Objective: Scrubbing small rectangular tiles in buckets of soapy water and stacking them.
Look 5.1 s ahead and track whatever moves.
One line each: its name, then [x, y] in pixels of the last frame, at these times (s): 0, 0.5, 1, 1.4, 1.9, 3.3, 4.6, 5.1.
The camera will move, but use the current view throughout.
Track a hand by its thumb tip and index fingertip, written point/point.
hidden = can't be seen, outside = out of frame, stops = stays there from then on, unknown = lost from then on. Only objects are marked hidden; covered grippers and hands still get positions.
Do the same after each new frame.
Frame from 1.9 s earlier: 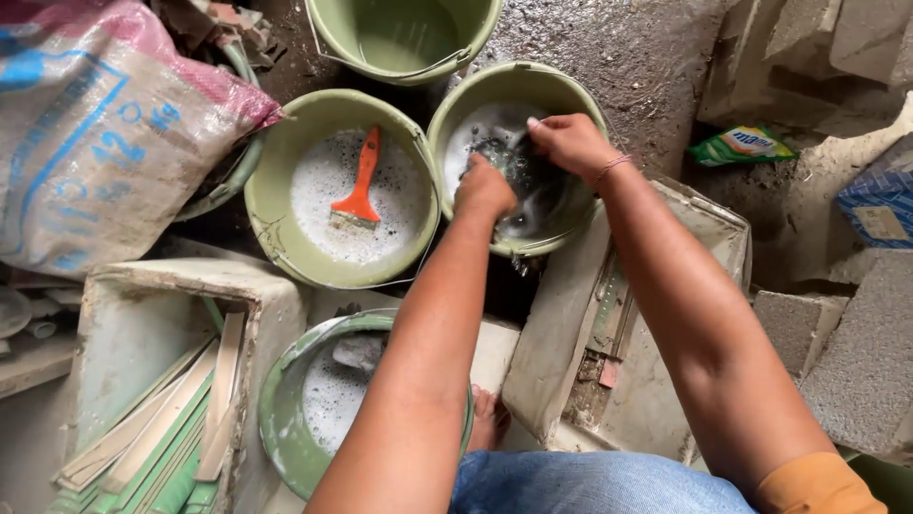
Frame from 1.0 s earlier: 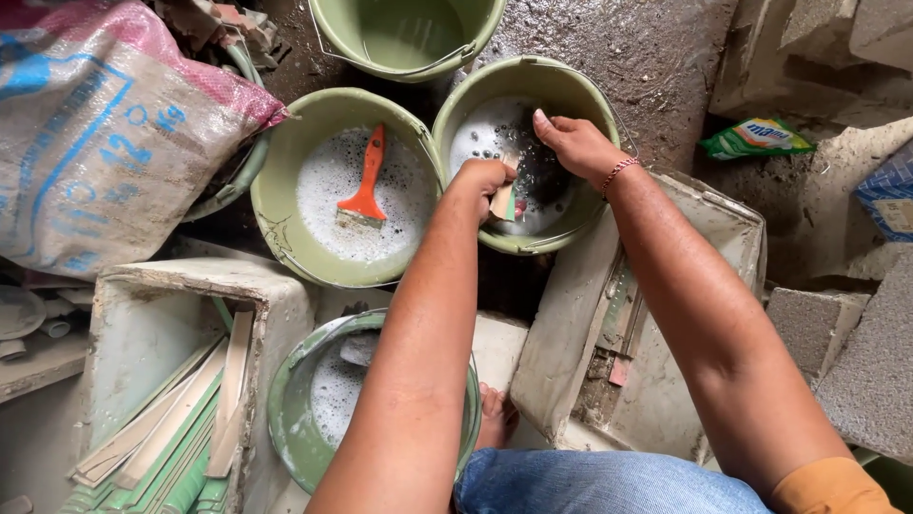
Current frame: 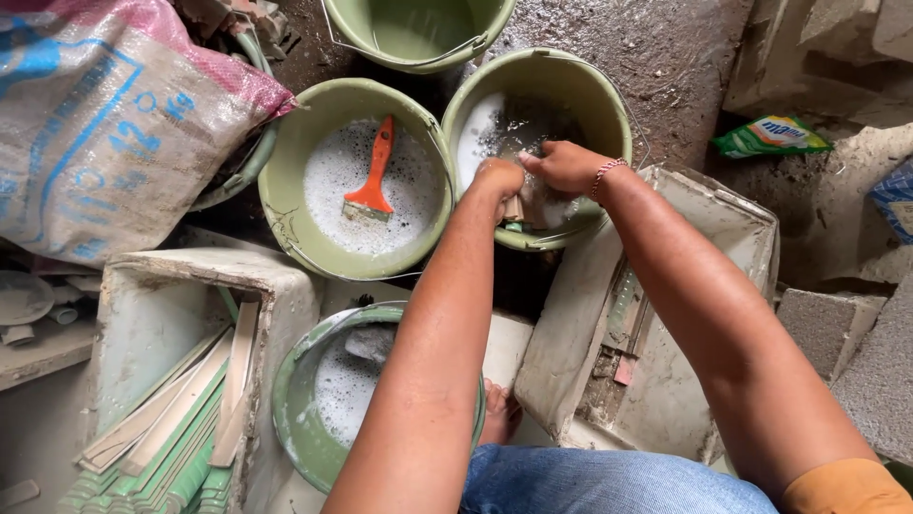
bunch of green tile strips: [514, 203] [519, 188] [519, 181] [517, 206] [512, 185] [394, 265] [338, 390] [359, 363]
left hand: [525, 183]/[515, 191] [546, 179]/[536, 179] [538, 172]/[535, 174] [515, 236]/[508, 219] [503, 260]/[489, 218] [445, 357]/[394, 305] [369, 426]/[380, 402] [395, 388]/[392, 365]
right hand: [519, 157]/[538, 165] [538, 120]/[542, 149] [530, 113]/[529, 148] [578, 86]/[571, 98] [488, 188]/[493, 177] [354, 321]/[353, 264] [284, 407]/[301, 358] [294, 375]/[313, 337]

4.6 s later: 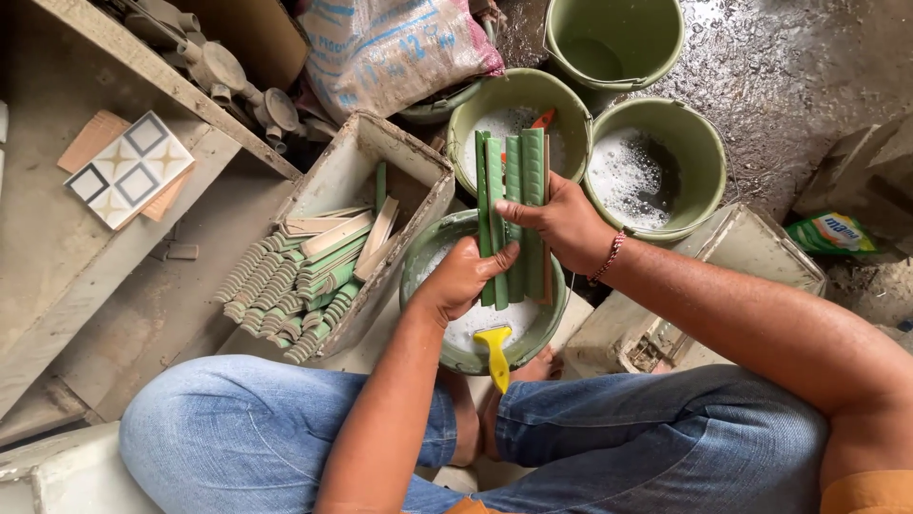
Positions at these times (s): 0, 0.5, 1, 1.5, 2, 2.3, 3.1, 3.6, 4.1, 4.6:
bunch of green tile strips: [514, 214] [523, 212] [513, 213] [499, 211] [500, 213] [497, 212] [608, 169] [641, 167] [621, 181] [621, 186]
left hand: [524, 244]/[528, 241] [534, 242]/[531, 234] [539, 247]/[523, 221] [524, 247]/[502, 215] [527, 250]/[506, 219] [530, 245]/[503, 214] [630, 203]/[612, 177] [655, 198]/[645, 173] [620, 197]/[603, 186] [620, 206]/[613, 194]
right hand: [483, 206]/[497, 189] [494, 192]/[507, 180] [516, 175]/[509, 171] [525, 181]/[514, 177] [536, 181]/[528, 170] [509, 194]/[524, 192] [631, 142]/[641, 151] [689, 147]/[672, 166] [642, 192]/[646, 199] [669, 149]/[673, 172]

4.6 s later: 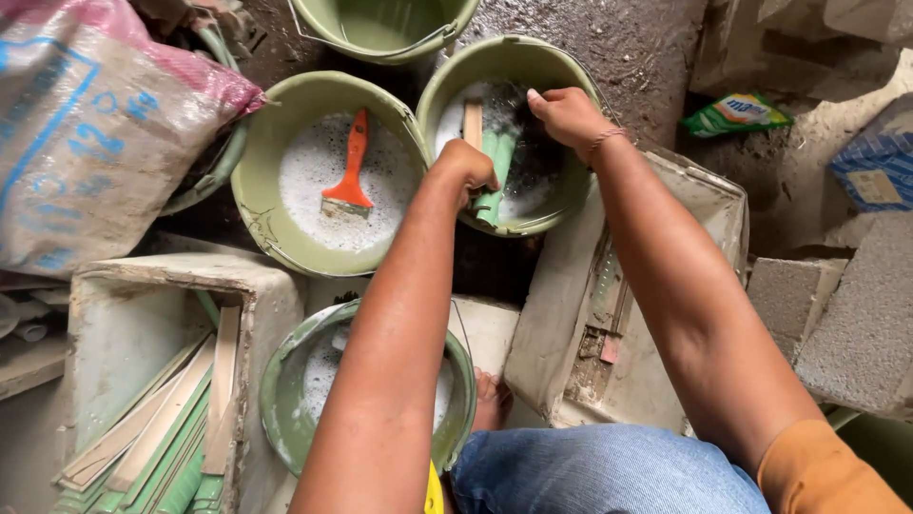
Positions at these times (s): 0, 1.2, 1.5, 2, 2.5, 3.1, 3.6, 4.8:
bunch of green tile strips: [489, 161] [481, 176] [376, 179] [350, 193] [265, 277] [38, 495] outside [221, 380]
green plastic bucket: [382, 14] [382, 14] [382, 14] outside outside [59, 145] outside [73, 502]
left hand: [498, 188]/[485, 172] [478, 228]/[479, 185] [393, 239]/[369, 186] [361, 254]/[306, 205] [295, 350]/[254, 302] outside outside [264, 395]/[259, 391]
right hand: [526, 92]/[541, 120] [551, 40]/[552, 44] [456, 9]/outside outside outside [292, 126]/[300, 73] [167, 293]/[137, 248] [168, 368]/[171, 295]

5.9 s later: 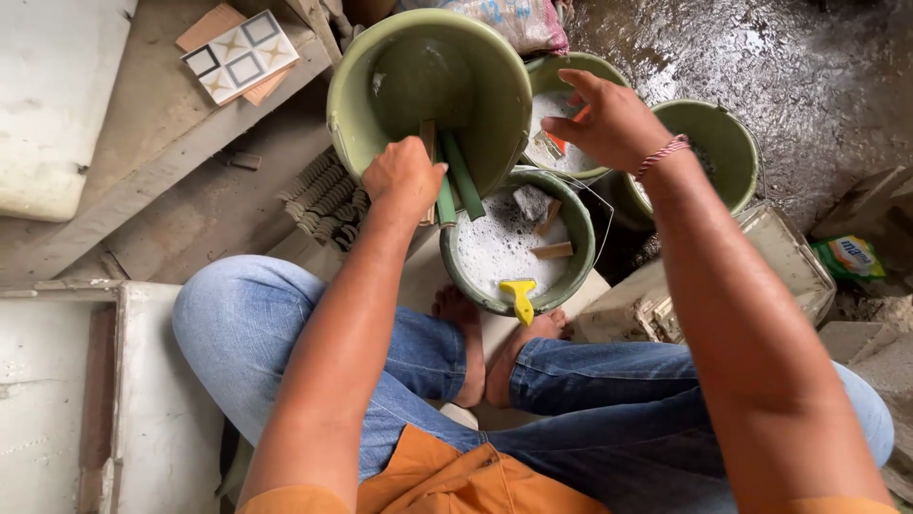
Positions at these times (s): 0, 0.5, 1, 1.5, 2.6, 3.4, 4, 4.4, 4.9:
bunch of green tile strips: [447, 178] [443, 96] stops
green plastic bucket: [429, 111] [434, 112] [535, 17] [539, 11] [407, 17] [409, 27] [434, 23] [426, 18] [419, 19]
dirty white bin of tile strips: [340, 207] [340, 207] [340, 207] [397, 183] [410, 187] stops
left hand: [444, 167]/[422, 171] [363, 146]/[327, 135] [388, 116]/[386, 117] [437, 208]/[446, 206] [349, 111]/[313, 52] [346, 100]/[311, 54] [379, 94]/[351, 54] [359, 78]/[330, 40] [358, 90]/[329, 58]
right hand: [543, 126]/[561, 73] [495, 150]/[512, 132] [597, 59]/[594, 38] [596, 65]/[600, 54] [486, 51]/[503, 39] [495, 48]/[506, 46] [508, 26]/[512, 7] [506, 23]/[516, 11] [488, 26]/outside

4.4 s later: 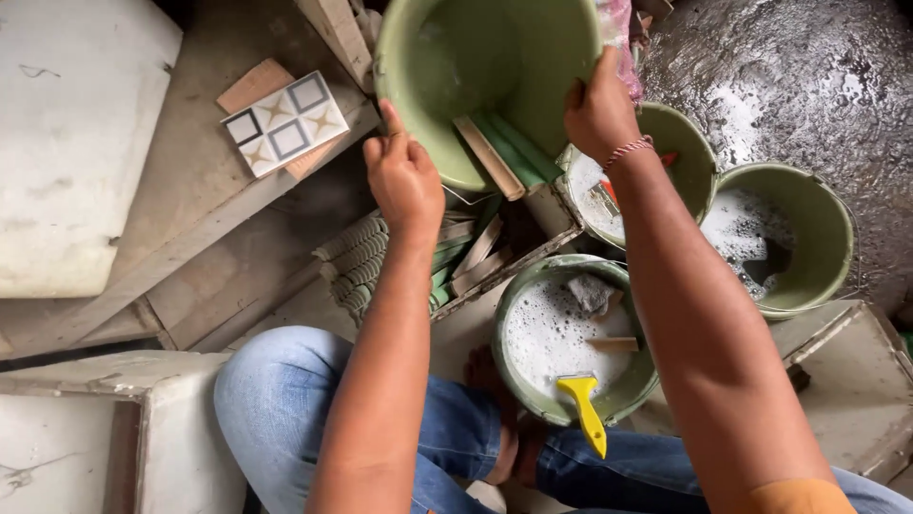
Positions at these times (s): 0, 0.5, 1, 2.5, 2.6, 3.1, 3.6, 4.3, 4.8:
green plastic bucket: [488, 79] [481, 80] [486, 80] [474, 97] stops
yellow-handled brush: [585, 408] [585, 408] [585, 408] [585, 408] [585, 408] [585, 408] [585, 408] [634, 349] [636, 311]
single beige-backed tile strip: [613, 344] [613, 344] [613, 344] [613, 344] [597, 350] [612, 341] [598, 306] [579, 281] [573, 280]
left hand: [408, 143]/[380, 105] [406, 153]/[378, 122] [427, 175]/[392, 135] [579, 359]/[581, 339] [571, 357]/[578, 340] [587, 356]/[586, 340] [564, 321]/[572, 321] [548, 306]/[552, 283] [536, 310]/[546, 289]
right hand: [578, 84]/[591, 72] [558, 89]/[588, 51] [572, 120]/[601, 55] [617, 344]/[619, 346] [621, 348]/[611, 338] [627, 315]/[616, 313] [626, 315]/[638, 312] [611, 370]/[601, 345] [597, 314]/[617, 291]

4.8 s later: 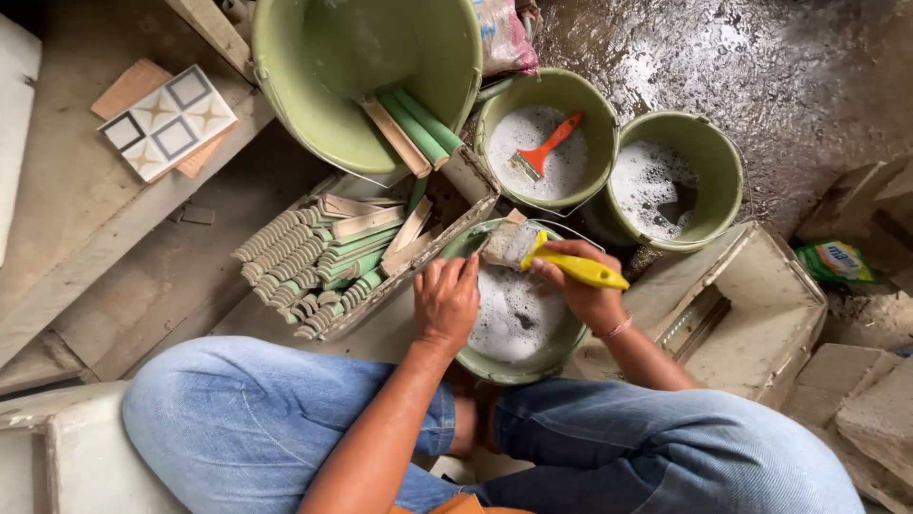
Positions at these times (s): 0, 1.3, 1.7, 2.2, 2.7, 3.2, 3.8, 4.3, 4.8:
yellow-handled brush: [553, 258] [559, 239] [566, 230] [531, 287] [558, 247] [570, 235] [552, 250] [554, 256] [533, 275]
right hand: [523, 270]/[537, 245] [538, 245]/[548, 230] [548, 236]/[558, 222] [512, 297]/[511, 281] [535, 252]/[546, 233] [544, 238]/[555, 223] [532, 256]/[540, 238] [531, 260]/[540, 248] [512, 286]/[513, 268]

